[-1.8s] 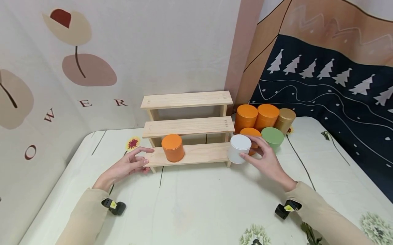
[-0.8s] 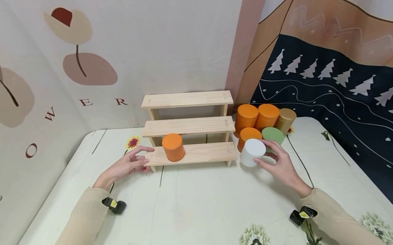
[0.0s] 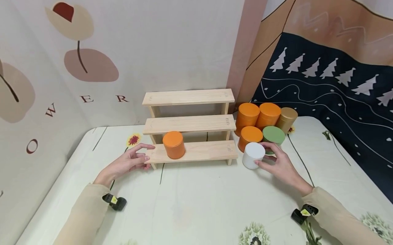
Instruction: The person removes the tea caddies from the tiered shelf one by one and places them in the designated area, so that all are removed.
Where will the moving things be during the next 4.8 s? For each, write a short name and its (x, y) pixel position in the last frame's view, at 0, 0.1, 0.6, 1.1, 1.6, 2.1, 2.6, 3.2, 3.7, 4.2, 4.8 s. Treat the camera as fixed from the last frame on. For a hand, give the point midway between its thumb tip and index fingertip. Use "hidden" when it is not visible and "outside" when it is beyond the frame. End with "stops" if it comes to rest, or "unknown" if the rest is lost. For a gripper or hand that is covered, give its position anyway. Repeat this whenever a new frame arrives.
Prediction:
right hand: (253, 153) (252, 154) (253, 154) (255, 152) (256, 147) (244, 144) (227, 144) (211, 146) (200, 143) (191, 143) (180, 141)

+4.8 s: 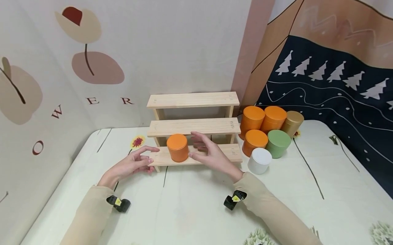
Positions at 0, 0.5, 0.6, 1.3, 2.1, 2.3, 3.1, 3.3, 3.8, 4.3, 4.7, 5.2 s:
orange tea caddy: (177, 148) (177, 148) (178, 148) (178, 149) (185, 150) (187, 151) (199, 151) (202, 151) (209, 151) (217, 151) (224, 150) (234, 148)
right hand: (184, 143) (176, 143) (174, 143) (172, 145) (179, 146) (181, 145) (194, 145) (197, 145) (204, 146) (212, 146) (219, 144) (230, 142)

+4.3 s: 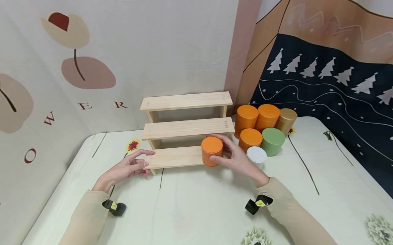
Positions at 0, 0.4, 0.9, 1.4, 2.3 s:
orange tea caddy: (212, 151) (219, 150) (229, 148) (237, 146) (253, 144)
right hand: (206, 146) (213, 144) (224, 142) (233, 140) (250, 137)

